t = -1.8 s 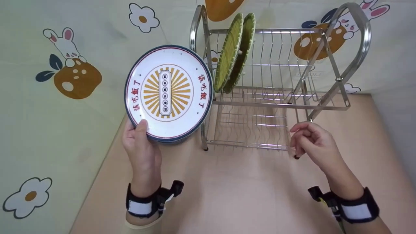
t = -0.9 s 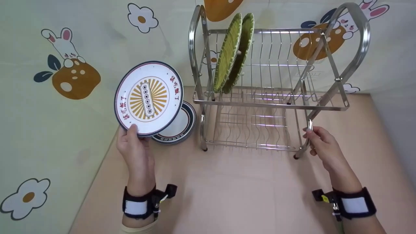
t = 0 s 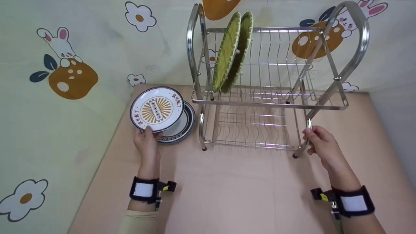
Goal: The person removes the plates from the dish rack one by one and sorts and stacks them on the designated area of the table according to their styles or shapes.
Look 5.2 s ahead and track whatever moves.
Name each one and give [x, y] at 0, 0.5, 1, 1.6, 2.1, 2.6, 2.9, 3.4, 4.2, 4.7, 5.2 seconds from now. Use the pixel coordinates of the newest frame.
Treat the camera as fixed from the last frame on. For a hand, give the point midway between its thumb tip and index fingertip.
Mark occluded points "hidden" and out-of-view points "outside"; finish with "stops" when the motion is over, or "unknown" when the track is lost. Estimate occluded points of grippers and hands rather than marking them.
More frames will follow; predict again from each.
white plate with sunburst pattern: [157, 109] [163, 115] [165, 118] [166, 120] stops
left hand: [145, 126] [152, 129] [154, 131] [153, 132] [151, 132] [150, 134] [148, 133] [147, 132] [181, 119] [198, 124] [200, 128]

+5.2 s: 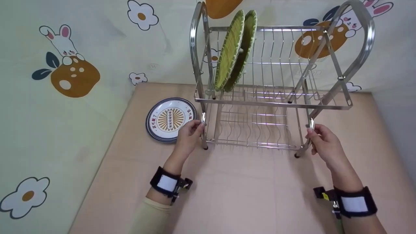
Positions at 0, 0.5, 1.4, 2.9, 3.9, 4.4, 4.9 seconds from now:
right hand: [305, 130] [300, 135] [254, 62] [243, 43] [246, 40] [246, 38] [263, 35]

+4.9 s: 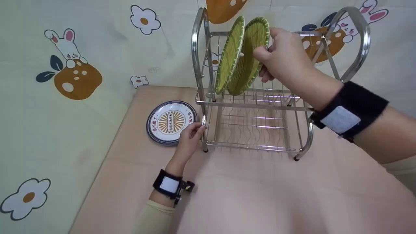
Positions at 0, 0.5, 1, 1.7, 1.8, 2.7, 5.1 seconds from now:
green woven-pattern plate: [250, 57] [261, 53] [270, 56] [297, 51] [304, 51] [313, 56] [380, 121]
right hand: [263, 39] [284, 34] [294, 45] [332, 42] [340, 45] [355, 56] [399, 144]

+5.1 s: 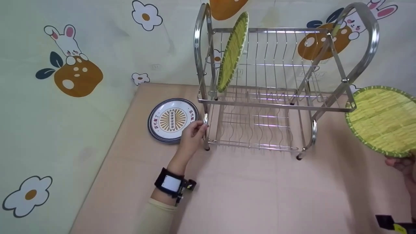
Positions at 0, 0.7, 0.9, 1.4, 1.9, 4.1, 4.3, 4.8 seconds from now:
green woven-pattern plate: [386, 121] [366, 129] [356, 133] [346, 138] [347, 139] [334, 152] stops
right hand: [405, 144] [374, 149] [365, 151] [355, 155] [354, 158] unknown

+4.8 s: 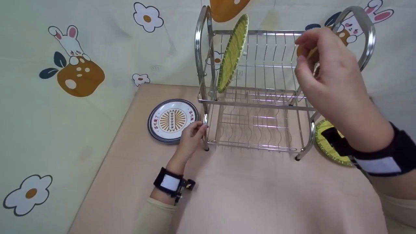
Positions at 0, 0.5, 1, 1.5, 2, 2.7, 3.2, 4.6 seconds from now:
green woven-pattern plate: [233, 53] [233, 53] [233, 53] [233, 53] [233, 52] [234, 52] [236, 49] [299, 47]
right hand: [294, 53] [255, 28] [234, 38] [231, 52] [234, 46] [234, 46] [251, 39] [325, 53]

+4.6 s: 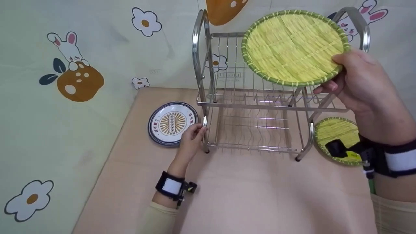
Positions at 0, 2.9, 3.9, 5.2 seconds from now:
green woven-pattern plate: [296, 48] [386, 111] [353, 133] [347, 140]
right hand: [321, 54] [406, 129] [369, 145] [365, 155]

